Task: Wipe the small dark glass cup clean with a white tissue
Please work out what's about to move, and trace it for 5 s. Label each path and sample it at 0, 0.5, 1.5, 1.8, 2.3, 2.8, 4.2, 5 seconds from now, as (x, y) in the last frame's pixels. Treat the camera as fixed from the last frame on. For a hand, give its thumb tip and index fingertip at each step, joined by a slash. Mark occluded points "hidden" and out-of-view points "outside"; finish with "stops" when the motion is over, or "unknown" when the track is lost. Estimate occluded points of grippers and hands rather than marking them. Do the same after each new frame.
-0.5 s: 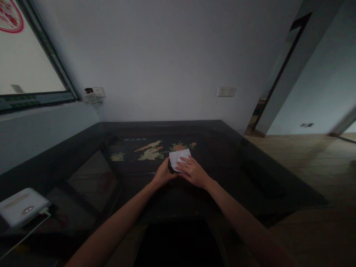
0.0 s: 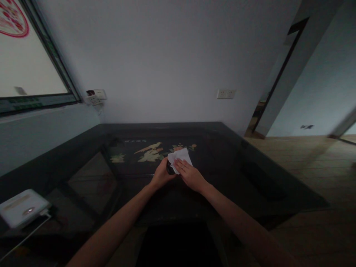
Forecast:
white tissue: (180, 159) (182, 161) (186, 159) (179, 162) (181, 167) stops
right hand: (181, 174)/(173, 164) (180, 172)/(173, 165) (191, 159)/(187, 151) (183, 168)/(178, 159) (177, 179)/(172, 171) (174, 178)/(170, 168) (177, 176)/(171, 171) (177, 173)/(172, 171)

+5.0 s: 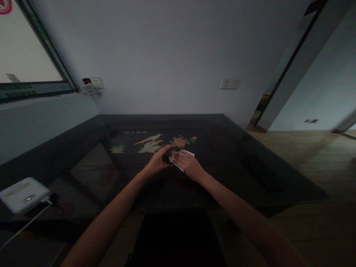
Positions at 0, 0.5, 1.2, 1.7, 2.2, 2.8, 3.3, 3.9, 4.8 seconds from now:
white tissue: (181, 157) (179, 160) (180, 161) (176, 161) (175, 162) stops
right hand: (177, 164)/(172, 163) (175, 167)/(171, 166) (177, 164)/(174, 163) (172, 169)/(170, 161) (170, 177)/(168, 161) (171, 172)/(170, 163) (172, 173)/(170, 166) (173, 171)/(170, 165) (175, 168)/(170, 166)

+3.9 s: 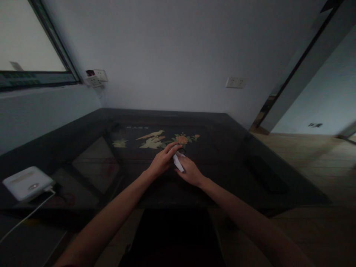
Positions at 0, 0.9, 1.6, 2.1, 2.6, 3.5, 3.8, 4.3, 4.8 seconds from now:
left hand: (170, 160)/(181, 147) (173, 161)/(183, 149) (177, 164)/(179, 143) (180, 162)/(181, 145) (174, 160)/(178, 144) (169, 159)/(178, 144) (172, 160)/(178, 146) (173, 161)/(179, 145) (175, 164)/(179, 147)
right hand: (176, 168)/(173, 162) (177, 165)/(172, 163) (180, 160)/(178, 158) (176, 163)/(177, 160) (177, 166)/(172, 160) (175, 170)/(172, 162) (178, 165)/(173, 161) (173, 170)/(171, 161) (178, 163)/(174, 163)

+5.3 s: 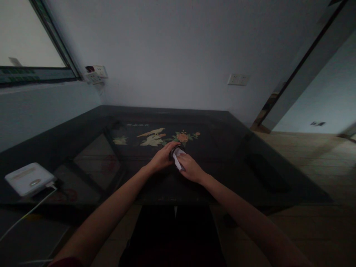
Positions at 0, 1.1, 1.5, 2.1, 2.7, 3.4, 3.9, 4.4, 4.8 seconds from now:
right hand: (178, 167)/(173, 161) (181, 157)/(179, 157) (180, 160)/(176, 155) (175, 161)/(175, 150) (176, 168)/(174, 158) (178, 166)/(174, 159) (178, 166)/(175, 161) (181, 165)/(175, 163) (180, 164)/(178, 165)

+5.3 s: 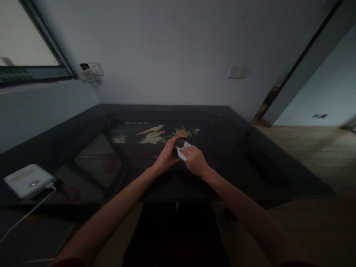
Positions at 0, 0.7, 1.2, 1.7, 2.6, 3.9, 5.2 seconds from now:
left hand: (181, 156)/(180, 137) (175, 157)/(179, 141) (174, 155)/(179, 138) (172, 154)/(178, 137) (178, 160)/(179, 140) stops
right hand: (181, 155)/(178, 152) (180, 157)/(176, 156) (173, 159)/(173, 153) (171, 160)/(172, 154) (170, 164)/(171, 150) (168, 168)/(170, 153) (175, 161)/(175, 156)

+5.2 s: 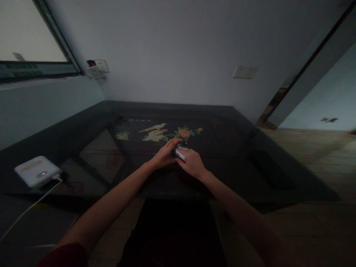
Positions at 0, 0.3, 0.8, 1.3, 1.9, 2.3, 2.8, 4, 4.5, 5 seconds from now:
right hand: (176, 159)/(176, 154) (170, 163)/(172, 151) (171, 161)/(172, 150) (173, 159)/(174, 152) (174, 160)/(176, 155) (174, 159)/(176, 150) (172, 164)/(171, 149) (172, 161)/(172, 151) (174, 160)/(174, 151) (170, 162)/(172, 148)

